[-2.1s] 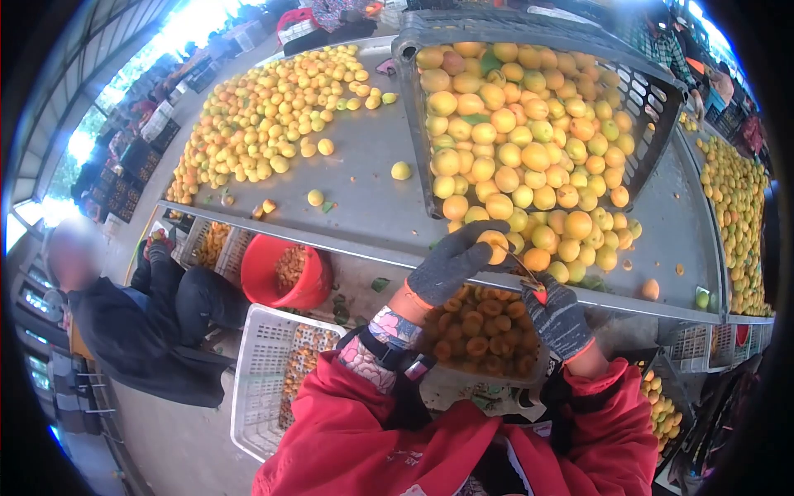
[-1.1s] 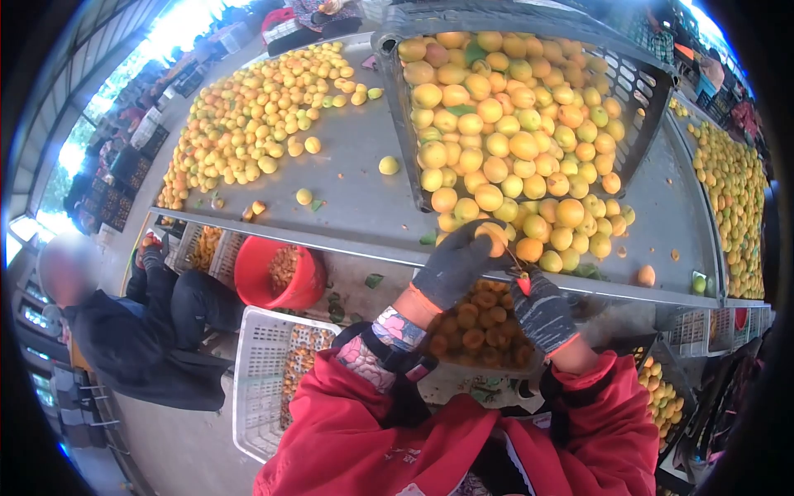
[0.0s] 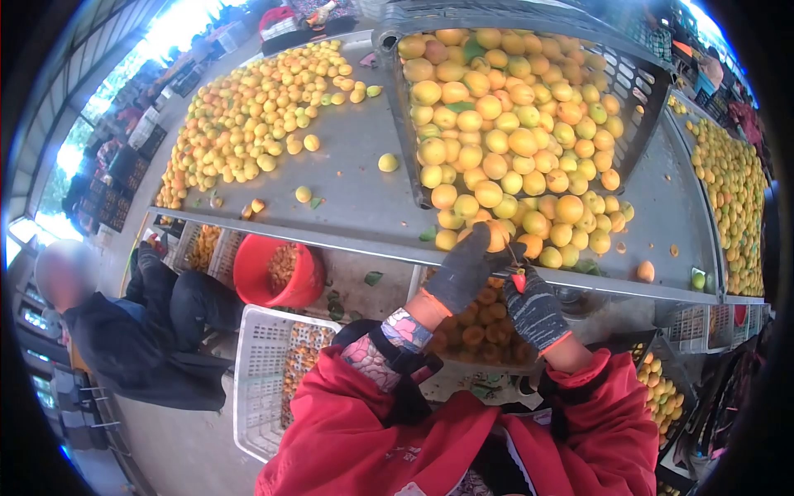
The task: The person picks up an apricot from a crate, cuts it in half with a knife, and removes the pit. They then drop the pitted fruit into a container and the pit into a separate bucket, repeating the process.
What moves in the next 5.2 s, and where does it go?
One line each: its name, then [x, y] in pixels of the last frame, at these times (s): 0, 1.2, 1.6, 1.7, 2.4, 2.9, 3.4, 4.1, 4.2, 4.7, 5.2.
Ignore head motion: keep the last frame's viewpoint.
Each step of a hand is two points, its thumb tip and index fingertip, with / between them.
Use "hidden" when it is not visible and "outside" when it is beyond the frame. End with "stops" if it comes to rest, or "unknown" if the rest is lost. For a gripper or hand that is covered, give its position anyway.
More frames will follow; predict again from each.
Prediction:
curved knife with red handle: [517, 272] [536, 248] [560, 231] [561, 241] [609, 247] [599, 241] [523, 280] [570, 249] [590, 241] [518, 281] [550, 265]
orange apricot: [495, 236] [514, 253] [513, 258] [511, 264] [517, 282] [514, 291] [504, 271] [516, 294] [515, 302] hidden hidden
left hand: [496, 241]/[504, 233] [501, 251]/[512, 234] [505, 265]/[512, 238] [486, 250]/[499, 235] [511, 254]/[526, 280] [518, 280]/[529, 275] [505, 261]/[511, 261] [515, 289]/[519, 287] [511, 290]/[513, 284] [509, 286]/[515, 281] [338, 308]/[328, 294]
right hand: [510, 285]/[517, 274] [504, 272]/[514, 246] [549, 248]/[529, 256] [531, 275]/[528, 262] [575, 233]/[565, 252] [571, 232]/[559, 258] [519, 283]/[517, 264] [540, 261]/[540, 259] [555, 251]/[553, 252] [517, 287]/[521, 271] [541, 280]/[549, 267]

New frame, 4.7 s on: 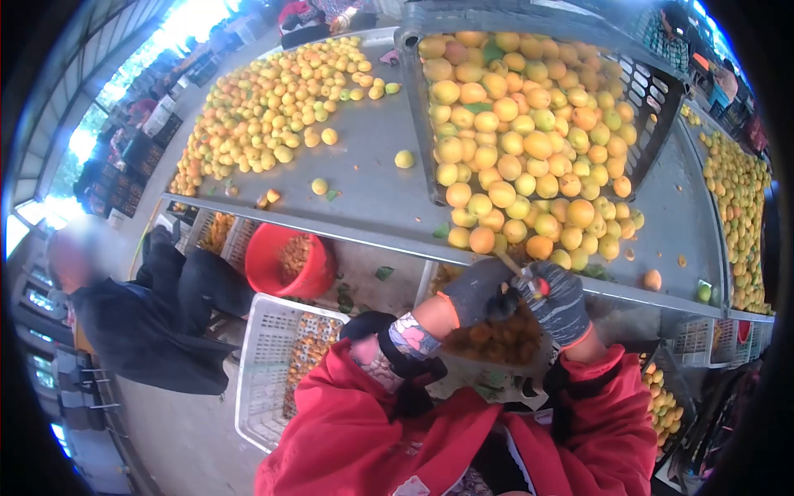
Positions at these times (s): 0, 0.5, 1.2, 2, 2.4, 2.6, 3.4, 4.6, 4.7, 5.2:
curved knife with red handle: [527, 280] [560, 265] [602, 237] [562, 238] [554, 257] [541, 267] [516, 277] [544, 274] [546, 274] [539, 267]
yellow apricot: [447, 174] [447, 174] [449, 173] [468, 213] [517, 253] [519, 261] [510, 273] [496, 241] [497, 243] [495, 235]
left hand: [519, 284]/[525, 280] [350, 298]/[341, 285] [457, 211]/[467, 181] [477, 222]/[475, 202] [526, 275]/[531, 239] [524, 285]/[532, 253] [515, 294]/[521, 260] [503, 259]/[514, 224] [504, 261]/[507, 227] [503, 252]/[503, 221]
right hand: [526, 286]/[531, 271] [549, 280]/[558, 267] [583, 244]/[590, 240] [552, 257]/[560, 243] [539, 277]/[550, 256] [537, 277]/[546, 256] [525, 293]/[529, 272] [538, 288]/[546, 271] [537, 287]/[545, 272] [526, 284]/[533, 276]

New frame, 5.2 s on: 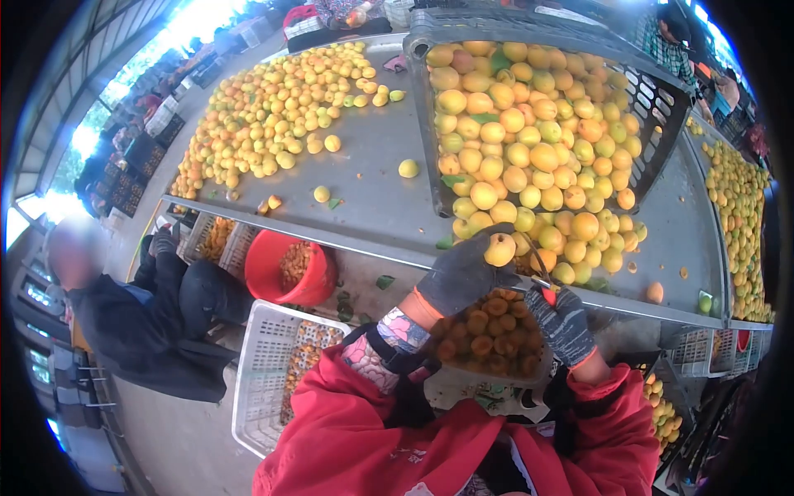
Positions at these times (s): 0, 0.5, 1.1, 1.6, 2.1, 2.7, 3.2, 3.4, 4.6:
curved knife with red handle: [543, 281] [540, 291] [533, 292] [528, 292] [526, 294] [527, 288] [522, 292] [521, 290] [564, 267]
yellow apricot: [500, 249] [502, 246] [496, 247] [505, 250] [508, 255] [505, 254] [511, 260] [514, 263] [532, 276]
left hand: [508, 267]/[508, 235] [506, 262]/[508, 227] [501, 269]/[501, 228] [501, 252]/[518, 240] [495, 244]/[519, 243] [509, 256]/[513, 243] [502, 256]/[509, 248] [498, 251]/[520, 252] [524, 285]/[530, 255]
right hand: [531, 299]/[538, 291] [527, 308]/[537, 297] [525, 307]/[537, 289] [518, 305]/[533, 288] [515, 304]/[527, 291] [516, 305]/[525, 290] [509, 302]/[519, 291] [508, 300]/[520, 287] [528, 299]/[543, 268]

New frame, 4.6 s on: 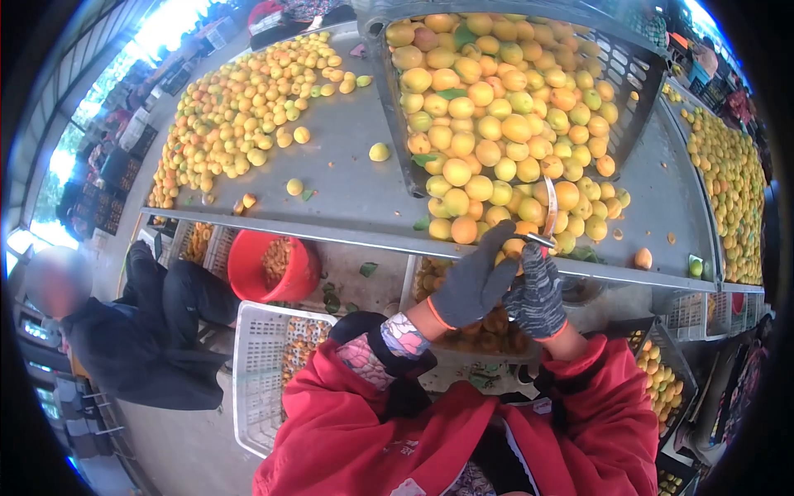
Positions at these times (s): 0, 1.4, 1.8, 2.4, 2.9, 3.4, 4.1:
curved knife with red handle: [546, 238] [618, 249] [609, 245] [591, 255] [496, 312] [494, 299] [502, 306]
yellow apricot: [512, 249] [520, 283] [520, 286] [513, 276] [505, 273] hidden hidden
left hand: [505, 259]/[508, 228] [522, 264]/[521, 265] [523, 273]/[521, 267] [519, 306]/[515, 255] [496, 312]/[498, 267] [486, 301]/[489, 281] [328, 306]/[320, 292]
right hand: [511, 273]/[523, 241] [588, 229]/[575, 245] [570, 244]/[566, 232] [552, 262]/[546, 247] [501, 321]/[494, 296] [498, 310]/[498, 284] [512, 314]/[509, 294]

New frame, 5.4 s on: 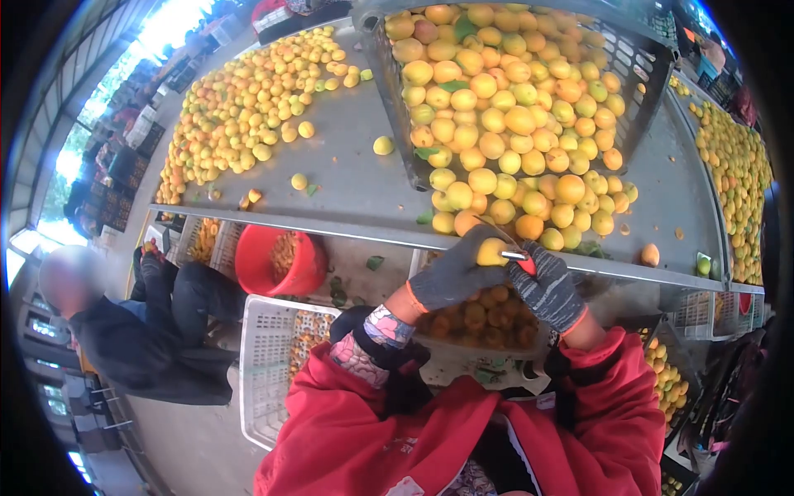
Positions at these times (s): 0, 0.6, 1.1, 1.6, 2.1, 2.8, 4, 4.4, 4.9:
curved knife with red handle: [519, 255] [509, 268] [504, 283] [530, 270] [523, 271] [516, 266] [508, 267] [510, 266] [513, 256]
yellow apricot: [491, 253] [491, 262] [492, 257] [481, 242] [477, 239] [483, 234] [491, 236] [486, 234] [499, 264]
left hand: [506, 277]/[505, 244] [504, 289]/[503, 249] [498, 284]/[505, 246] [483, 259]/[492, 222] [482, 250]/[488, 220] [485, 240]/[490, 216] [487, 243]/[502, 235] [493, 246]/[498, 233] [488, 253]/[503, 249]
right hand: [514, 270]/[520, 248] [516, 282]/[520, 252] [503, 312]/[493, 306] [526, 284]/[532, 263] [525, 284]/[530, 261] [516, 279]/[525, 258] [500, 284]/[506, 255] [501, 282]/[511, 260] [490, 281]/[503, 247]

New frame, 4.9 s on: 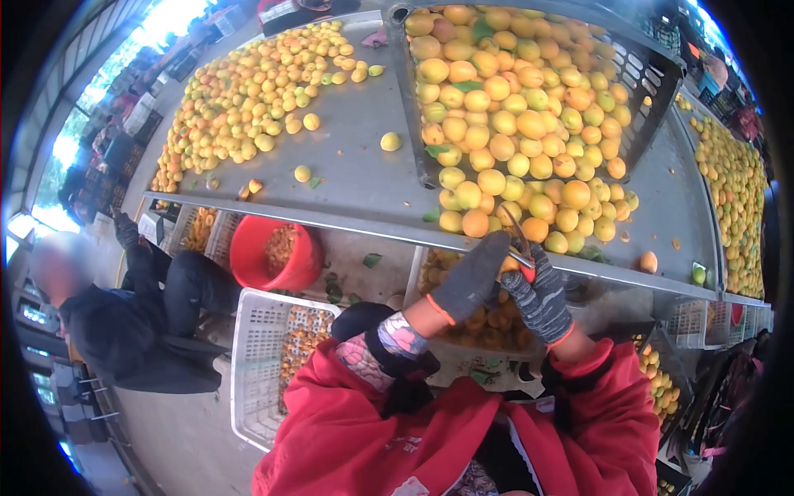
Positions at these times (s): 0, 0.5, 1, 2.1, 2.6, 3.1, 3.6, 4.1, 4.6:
curved knife with red handle: [525, 257] [534, 248] [557, 255] [601, 241] [604, 245] [510, 306] [495, 316] [494, 342] [527, 329]
yellow apricot: [509, 264] [508, 250] [498, 254] [515, 288] [514, 288] [508, 286] hidden hidden hidden
left hand: [499, 252]/[512, 250] [501, 251]/[506, 218] [499, 253]/[488, 221] [519, 280]/[522, 263] [515, 250]/[526, 277] [516, 273]/[518, 265] [513, 299]/[514, 267] [341, 288]/[344, 283] [410, 240]/[399, 224]
right hand: [502, 280]/[514, 247] [499, 273]/[502, 248] [519, 279]/[525, 253] [565, 231]/[557, 246] [566, 236]/[557, 256] [507, 309]/[509, 284] [505, 314]/[504, 284] [503, 330]/[504, 306] [530, 322]/[533, 304]

